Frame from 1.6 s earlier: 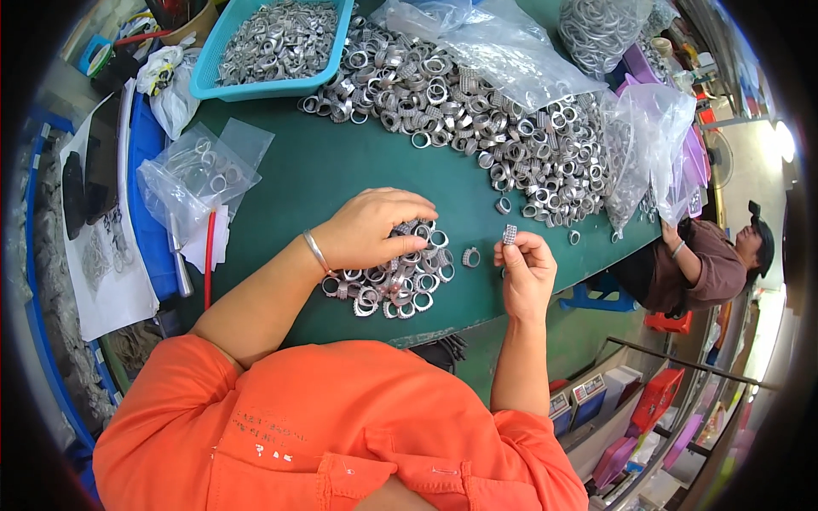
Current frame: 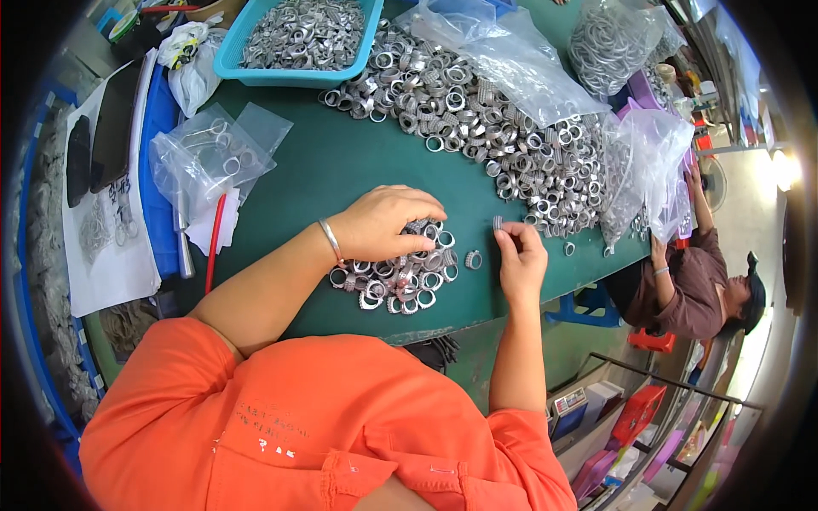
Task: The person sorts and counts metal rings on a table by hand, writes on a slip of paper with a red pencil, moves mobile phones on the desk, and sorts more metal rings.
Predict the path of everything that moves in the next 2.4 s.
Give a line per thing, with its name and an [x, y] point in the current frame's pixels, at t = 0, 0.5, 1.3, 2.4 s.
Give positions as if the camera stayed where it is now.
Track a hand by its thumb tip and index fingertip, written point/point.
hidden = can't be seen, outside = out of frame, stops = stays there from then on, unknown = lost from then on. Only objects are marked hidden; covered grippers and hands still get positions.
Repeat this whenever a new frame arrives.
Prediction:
right hand: [502, 234]/[501, 230] [469, 255]/[477, 255] [519, 243]/[516, 235] [532, 238]/[532, 232]

